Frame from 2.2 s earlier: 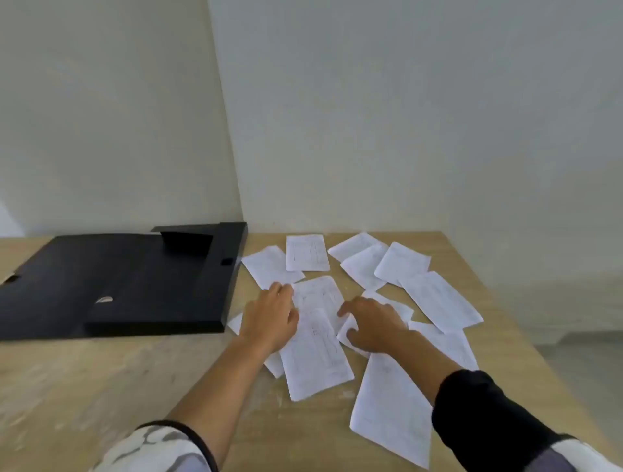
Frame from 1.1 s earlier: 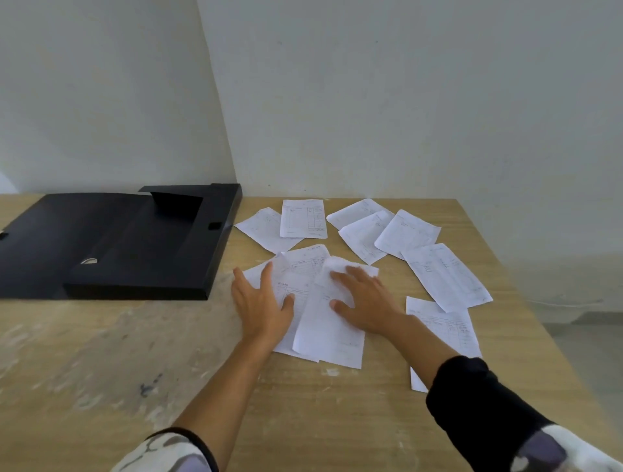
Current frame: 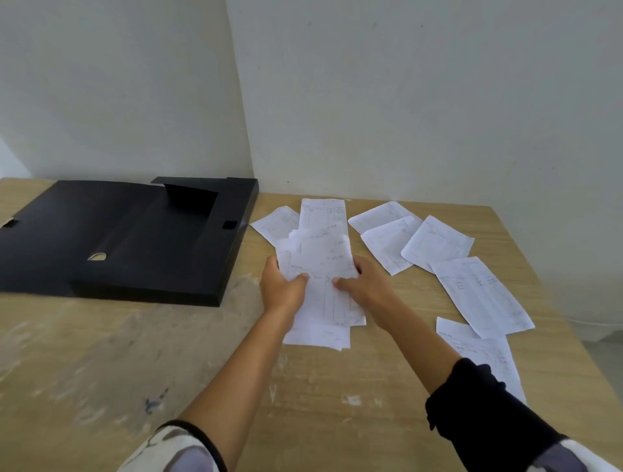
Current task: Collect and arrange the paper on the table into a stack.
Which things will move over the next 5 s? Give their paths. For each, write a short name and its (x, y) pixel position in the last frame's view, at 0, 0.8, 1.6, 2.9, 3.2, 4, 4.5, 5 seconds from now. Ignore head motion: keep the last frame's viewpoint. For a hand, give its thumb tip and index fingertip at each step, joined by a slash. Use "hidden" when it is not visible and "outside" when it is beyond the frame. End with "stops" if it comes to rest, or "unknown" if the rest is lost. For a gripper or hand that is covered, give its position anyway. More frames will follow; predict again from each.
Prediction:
stack of white paper receipts: (319, 287) (300, 236) (308, 247) (329, 247) (342, 254) (326, 248) (353, 262) (363, 281)
small white paper receipt: (323, 216) (312, 199) hidden hidden hidden hidden hidden hidden
small white paper receipt: (378, 215) (378, 215) (381, 217) (372, 251) (374, 254) (352, 243) hidden hidden
small white paper receipt: (391, 243) (391, 243) (396, 238) (374, 255) hidden hidden hidden hidden
small white paper receipt: (437, 244) (437, 244) (437, 244) (421, 244) (390, 241) (398, 212) (360, 260) hidden
long white paper receipt: (483, 297) (483, 297) (483, 297) (483, 297) (483, 297) (483, 297) (483, 297) (463, 288)
long white paper receipt: (482, 358) (482, 358) (482, 358) (482, 358) (482, 358) (482, 358) (482, 358) (468, 357)
left hand: (304, 272)/(293, 259) (286, 237)/(274, 214) (288, 242)/(288, 234) (314, 241)/(302, 239) (343, 254)/(305, 236) (308, 254)/(300, 239) (340, 264)/(319, 249) (341, 277)/(333, 267)
right hand: (334, 277)/(336, 267) (316, 222)/(334, 205) (368, 232)/(362, 218) (400, 249)/(411, 238) (391, 242)/(401, 233) (419, 217)/(415, 218) (418, 269)/(407, 258) (435, 313)/(440, 281)

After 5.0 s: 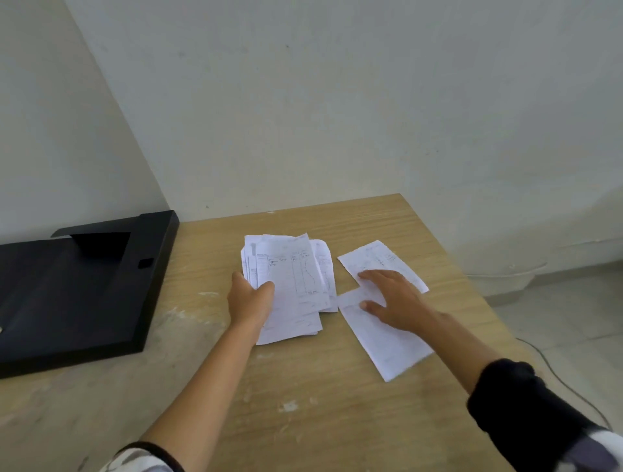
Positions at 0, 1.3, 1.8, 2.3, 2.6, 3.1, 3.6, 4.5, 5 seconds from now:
stack of white paper receipts: (287, 287) (269, 299) (248, 302) (256, 286) (261, 278) (247, 234) (260, 265) (252, 273) (258, 275)
long white paper receipt: (383, 272) (332, 269) (321, 248) (284, 229) (279, 217) (239, 168) hidden hidden hidden
long white paper receipt: (386, 333) (351, 325) (330, 302) (304, 302) (301, 309) hidden hidden hidden hidden
left hand: (266, 288)/(258, 280) (251, 306)/(245, 299) (228, 310)/(222, 299) (237, 298)/(226, 284) (246, 289)/(241, 268) (245, 247)/(230, 232) (247, 277)/(233, 252) (243, 279)/(242, 253) (242, 276)/(242, 257)
right hand: (359, 300)/(359, 270) (327, 298)/(357, 264) (313, 269)/(337, 244) (299, 248)/(292, 239) (303, 248)/(285, 237) (295, 212)/(276, 203) (284, 270)/(286, 248) (277, 257)/(237, 228) (279, 245)/(260, 226)

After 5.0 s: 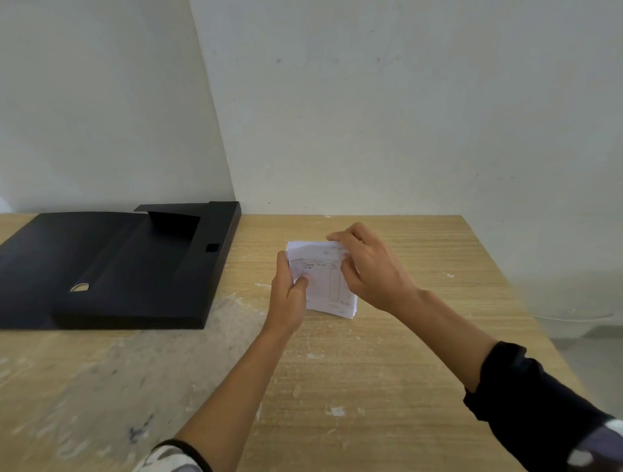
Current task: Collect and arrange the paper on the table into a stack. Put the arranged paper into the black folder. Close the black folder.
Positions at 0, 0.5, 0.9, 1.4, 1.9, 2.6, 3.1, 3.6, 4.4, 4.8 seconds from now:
stack of white paper receipts: (322, 277) (327, 273) (326, 267) (295, 260) (125, 237) (148, 240) (160, 240) (132, 255) stops
left hand: (303, 276)/(307, 258) (307, 274)/(310, 259) (306, 273)/(308, 263) (276, 263)/(277, 255) (134, 247)/(141, 231) (162, 250)/(158, 243) (176, 242)/(179, 251) (134, 252)/(150, 248) (63, 302)/outside (53, 306)/(26, 289)
right hand: (347, 253)/(330, 231) (349, 270)/(345, 260) (349, 270)/(345, 265) (322, 268)/(318, 257) (181, 242)/(184, 234) (196, 254)/(205, 240) (198, 254)/(208, 237) (168, 269)/(169, 254) (112, 308)/(115, 298) (109, 309)/(110, 292)

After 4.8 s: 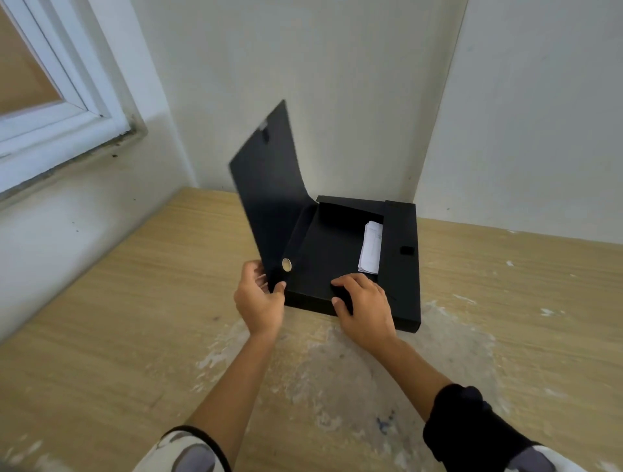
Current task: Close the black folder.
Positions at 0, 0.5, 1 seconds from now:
black box folder: (329, 248) (353, 247) (361, 252)
left hand: (285, 283)/(269, 264) (286, 287)/(291, 272) (300, 273)/(310, 263)
right hand: (335, 296)/(331, 279) (414, 218)/(404, 206) (420, 247)/(421, 245)

